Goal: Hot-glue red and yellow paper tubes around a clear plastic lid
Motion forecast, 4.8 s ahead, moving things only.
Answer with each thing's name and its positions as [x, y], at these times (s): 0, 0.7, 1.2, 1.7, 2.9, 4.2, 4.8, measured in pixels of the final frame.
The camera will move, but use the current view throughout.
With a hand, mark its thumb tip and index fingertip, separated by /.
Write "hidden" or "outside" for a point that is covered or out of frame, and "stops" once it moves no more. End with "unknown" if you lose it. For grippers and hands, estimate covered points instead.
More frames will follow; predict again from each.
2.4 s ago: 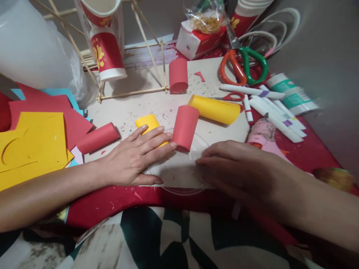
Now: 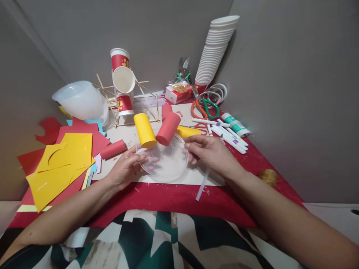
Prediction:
clear plastic lid: [164, 157] [168, 181] [170, 185] [170, 187] [157, 161] [154, 169] [154, 171]
yellow paper tube: [145, 130] [156, 146] [160, 150] [162, 153] [135, 135] [137, 142] [140, 145]
red paper tube: [168, 129] [175, 160] [176, 168] [177, 173] [160, 127] hidden [164, 131]
left hand: [149, 156]/[150, 146] [161, 175]/[168, 170] [163, 180]/[172, 175] [163, 184]/[172, 177] [153, 157]/[154, 150] [152, 169]/[154, 151] [152, 172]/[157, 150]

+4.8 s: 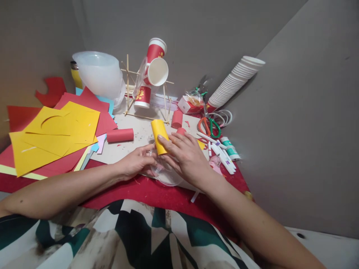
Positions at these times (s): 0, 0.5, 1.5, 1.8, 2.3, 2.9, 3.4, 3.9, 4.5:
clear plastic lid: [167, 164] [164, 155] [164, 152] [166, 152] [169, 156] stops
yellow paper tube: [160, 136] [153, 127] [158, 129] stops
red paper tube: [181, 132] [168, 129] [169, 132] stops
yellow paper tube: [201, 144] [201, 144] [193, 144] [190, 150] [185, 153] [185, 153] [185, 150] [176, 151] [175, 152]
left hand: [161, 165]/[167, 147] [156, 154]/[158, 141] [157, 150]/[157, 143] [159, 149]/[154, 143] [150, 145]/[146, 142] [173, 161]/[176, 154] [178, 153]/[175, 151] [172, 147]/[173, 139] [156, 166]/[156, 164]
right hand: [163, 154]/[157, 139] [189, 144]/[194, 114] [195, 154]/[188, 136] [194, 159]/[183, 143] [192, 160]/[182, 147] [192, 152]/[183, 146] [192, 143]/[186, 134] [182, 154]/[174, 147] [181, 155]/[174, 150]

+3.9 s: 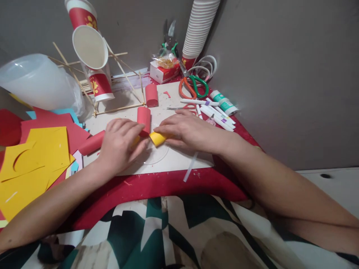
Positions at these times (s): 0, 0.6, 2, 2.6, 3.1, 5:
yellow paper tube: [159, 137] [157, 139] [154, 141] [159, 136] [147, 123] [116, 117]
left hand: [146, 139]/[145, 129] [139, 165]/[140, 161] [139, 166]/[144, 160] [160, 145]/[154, 108] [155, 130]/[154, 107] [133, 113]/[135, 114]
right hand: [164, 140]/[154, 135] [163, 141]/[155, 138] [165, 139]/[156, 136] [170, 133]/[162, 132] [213, 133]/[210, 112] unknown

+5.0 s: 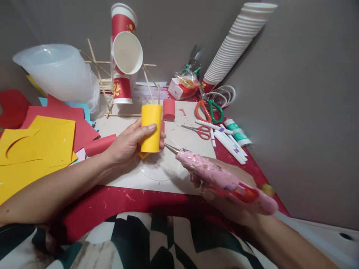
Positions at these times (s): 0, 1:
yellow paper tube: [151, 128] [158, 134]
left hand: [161, 125]/[157, 125] [167, 128]/[166, 127]

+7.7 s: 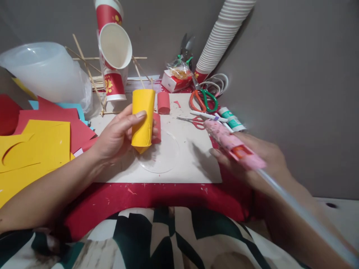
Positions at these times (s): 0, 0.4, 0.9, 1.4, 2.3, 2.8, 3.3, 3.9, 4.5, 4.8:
yellow paper tube: [142, 118] [151, 127] [165, 139] [168, 130] [182, 129] [178, 134] stops
pink hot glue gun: [231, 144] [219, 151] [223, 155] stops
left hand: [150, 112]/[149, 108] [163, 128]/[154, 115] [165, 151]/[169, 126] [167, 142]/[168, 110] [153, 178]/[155, 182] [158, 139]/[162, 140] [159, 141]/[161, 141] [157, 142]/[157, 146] [165, 150]/[169, 146] [165, 151]/[169, 145]
right hand: [211, 149]/[216, 150] [221, 157]/[224, 148] [173, 137]/[179, 133] [184, 130]/[184, 128] [194, 131]/[192, 127] [190, 134]/[186, 129] [188, 134]/[185, 129] [187, 134]/[184, 127] stops

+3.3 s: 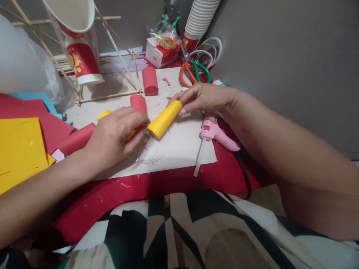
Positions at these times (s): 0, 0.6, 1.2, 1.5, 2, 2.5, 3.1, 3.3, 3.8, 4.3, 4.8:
clear plastic lid: [146, 145] [146, 145] [146, 145] [146, 145] [146, 145] [146, 145] [146, 145] [146, 145] [146, 145] [146, 145] [143, 131]
yellow paper tube: [165, 119] [164, 119] [166, 116] [166, 116] [161, 132] [157, 130] [155, 128] [155, 128] [157, 121] [157, 121] [158, 108]
left hand: [146, 129]/[149, 128] [144, 131]/[145, 135] [155, 138]/[159, 132] [155, 139]/[159, 131] [152, 137]/[159, 130] [156, 159]/[155, 158] [157, 159]/[154, 161] [156, 159]/[154, 161] [155, 157]/[153, 160] [158, 161]/[154, 162] [156, 151]/[153, 151]
right hand: [178, 116]/[174, 111] [177, 116]/[173, 109] [177, 115]/[173, 111] [176, 115]/[171, 109] [158, 126]/[147, 122] [158, 128]/[148, 124] [156, 134]/[149, 130] [156, 134]/[149, 131] [168, 134]/[153, 119] [182, 117]/[177, 110] [160, 138]/[159, 138]

